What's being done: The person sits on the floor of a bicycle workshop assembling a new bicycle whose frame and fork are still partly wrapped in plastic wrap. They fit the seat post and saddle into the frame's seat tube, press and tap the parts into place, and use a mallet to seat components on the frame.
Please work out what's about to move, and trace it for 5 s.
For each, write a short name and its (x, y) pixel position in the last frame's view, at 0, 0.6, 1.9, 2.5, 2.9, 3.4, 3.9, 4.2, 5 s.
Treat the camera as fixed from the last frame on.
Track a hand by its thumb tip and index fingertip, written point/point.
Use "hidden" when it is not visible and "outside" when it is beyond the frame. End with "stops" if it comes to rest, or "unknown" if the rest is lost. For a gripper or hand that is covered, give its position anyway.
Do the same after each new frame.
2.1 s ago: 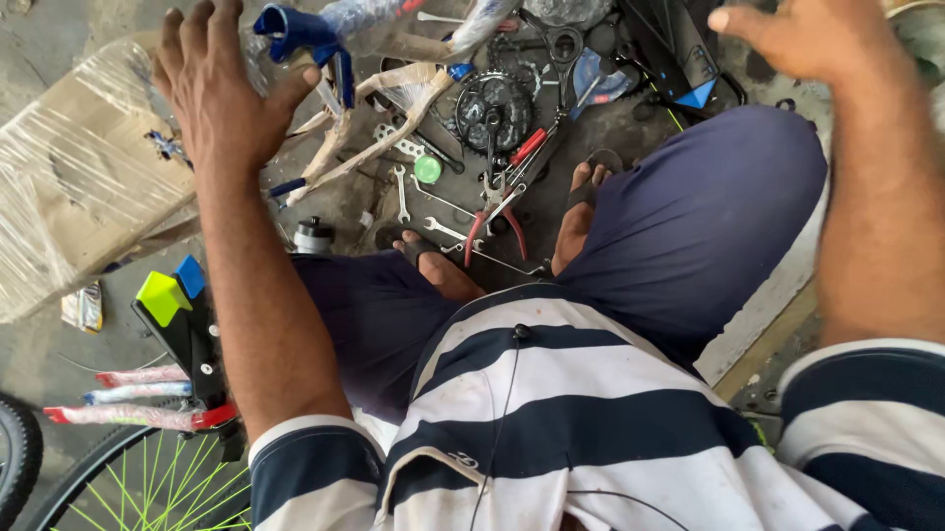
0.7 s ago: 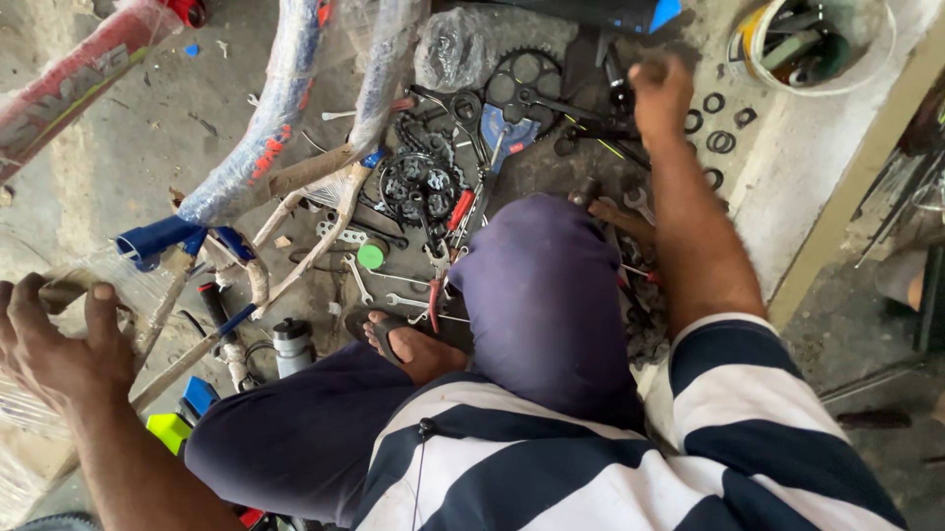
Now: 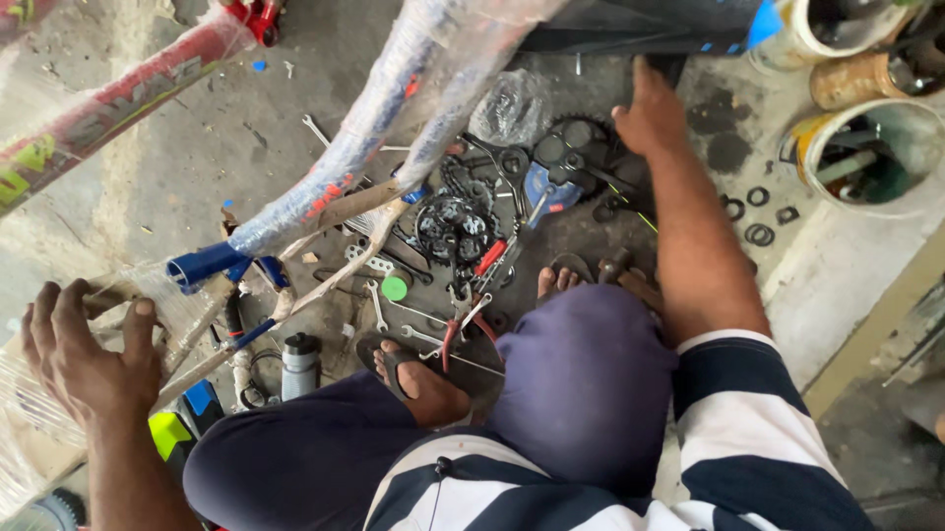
black mudguard with blue tip: (650, 27) (662, 64) (662, 64) (662, 64) (662, 64) (676, 58) (680, 113) (674, 103) (703, 92)
black chainring with crank arm: (576, 152) (581, 154) (662, 124) stops
clear plastic bag of small parts: (509, 106) (509, 106) hidden (506, 117) (566, 138) stops
left hand: (143, 311)/(84, 300) (149, 330)/(81, 307) unknown
right hand: (606, 102)/(638, 39) (612, 150)/(629, 128) (631, 207)/(632, 193) (536, 126)/(511, 79) (571, 164)/(587, 125) (558, 70)/(571, 31) (602, 102)/(591, 81) (590, 132)/(578, 106) (633, 68)/(641, 42)

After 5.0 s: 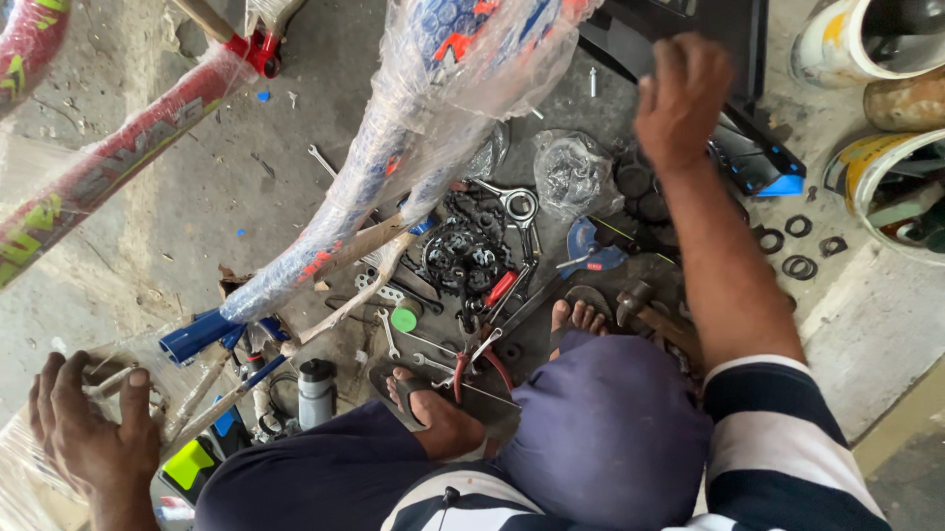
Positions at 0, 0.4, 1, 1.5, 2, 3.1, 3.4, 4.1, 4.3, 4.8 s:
black mudguard with blue tip: (716, 118) (652, 94) stops
black chainring with crank arm: (647, 183) (647, 183) (671, 160) (629, 145) (620, 158) (634, 130) stops
clear plastic bag of small parts: (574, 174) (526, 185) (544, 215) stops
small silver seat clamp bolt: hidden hidden hidden hidden hidden (629, 186) (428, 308) (460, 276) (463, 279) (470, 286)
left hand: (142, 375)/(84, 368) (144, 369)/(84, 356) (142, 348)/(87, 337) (149, 344)/(91, 330) (162, 336)/(110, 324) (361, 315)/(297, 284) (441, 340)/(421, 306) (447, 307)/(436, 289) (454, 306)/(446, 290) (456, 311)/(447, 296)
right hand: (639, 91)/(648, 65) (528, 212)/(538, 174) (645, 199)/(677, 181) (622, 178)/(632, 164) (553, 132)/(575, 100) (660, 199)/(659, 172) (435, 312)/(445, 291) (477, 256)/(473, 251) (485, 263)/(480, 255) (489, 267)/(485, 259)

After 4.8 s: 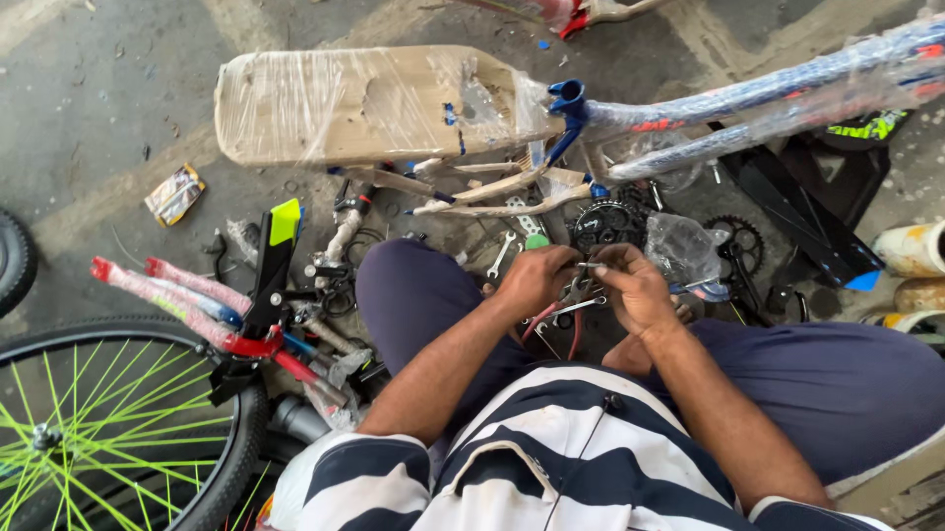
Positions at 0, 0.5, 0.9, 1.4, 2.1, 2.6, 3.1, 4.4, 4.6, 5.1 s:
small silver seat clamp bolt: (588, 265) (586, 269) (592, 269) (549, 61) (564, 71) (563, 73) (561, 74) hidden hidden hidden
left hand: (574, 273)/(576, 259) (579, 281)/(584, 262) (584, 282)/(589, 263) (543, 76)/(543, 54) (571, 71)/(563, 67) (575, 77)/(566, 70) (576, 82)/(566, 72) (571, 94)/(563, 86) stops
right hand: (605, 263)/(602, 257) (598, 265)/(590, 261) (606, 269)/(604, 259) (634, 94)/(630, 95) (626, 98)/(622, 94) stops

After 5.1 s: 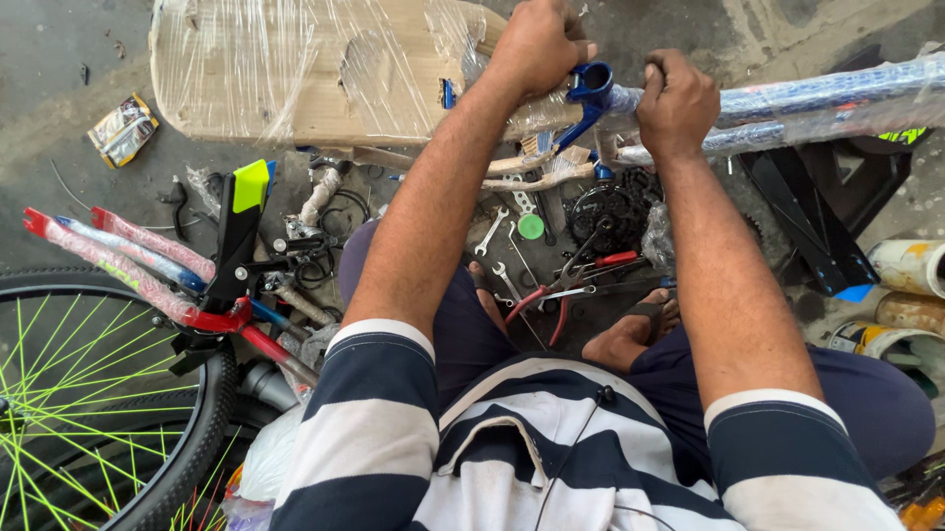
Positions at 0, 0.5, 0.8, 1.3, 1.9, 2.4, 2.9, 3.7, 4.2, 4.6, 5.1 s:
left hand: (595, 49)/(578, 38) (601, 39)/(578, 45) (580, 58)/(577, 62) (577, 51)/(578, 50) (571, 47)/(571, 51) (587, 46)/(585, 48) stops
right hand: (654, 60)/(646, 55) (653, 61)/(647, 57) (653, 66)/(650, 60) (641, 96)/(647, 88) (571, 103)/(581, 100) (581, 129)/(602, 118) (583, 141)/(587, 129) (581, 97)/(592, 107) (574, 96)/(590, 107) (573, 97)/(589, 111) (580, 94)/(597, 111)

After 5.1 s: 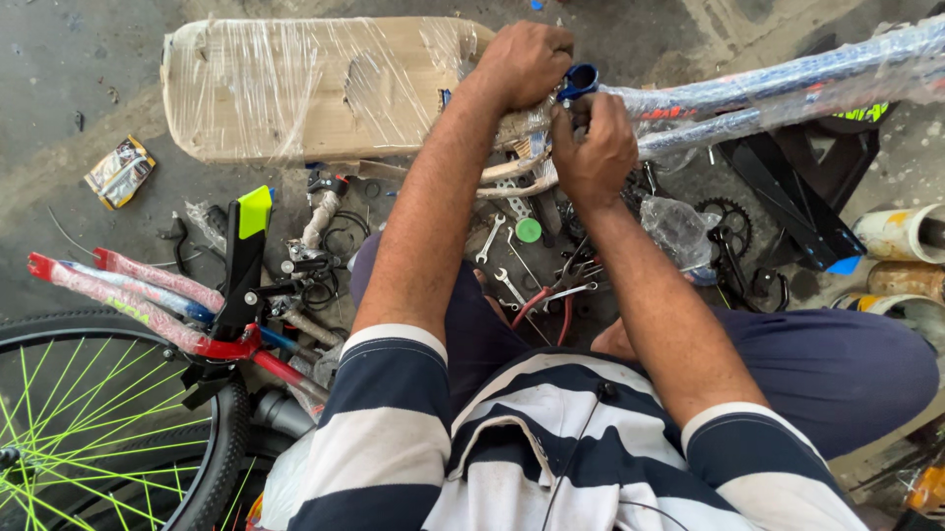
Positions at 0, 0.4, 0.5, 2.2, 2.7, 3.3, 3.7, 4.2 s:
right hand: (562, 101)/(579, 116) (562, 101)/(576, 115) (563, 100)/(575, 115) (558, 109)/(573, 121) (572, 114)/(587, 123) (580, 249)/(586, 241) (583, 261)/(589, 253) (574, 268)/(581, 258)

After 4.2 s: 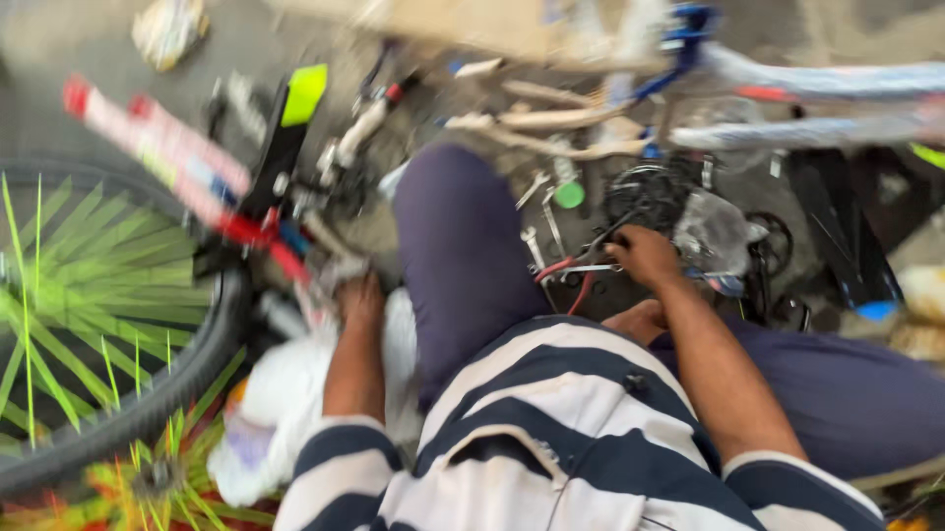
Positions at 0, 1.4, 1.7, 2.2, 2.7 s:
bubble-wrapped saddle with black seat post: hidden (494, 279) (548, 242) (615, 196) (570, 196)
left hand: (376, 272)/(373, 258) (527, 118)/(524, 135) (520, 170)/(539, 148) (553, 251)/(554, 199) (530, 257)/(536, 191)
right hand: (607, 248)/(616, 240) (543, 301)/(560, 228) (602, 247)/(603, 215) (668, 192)/(639, 178) (628, 191)/(609, 203)

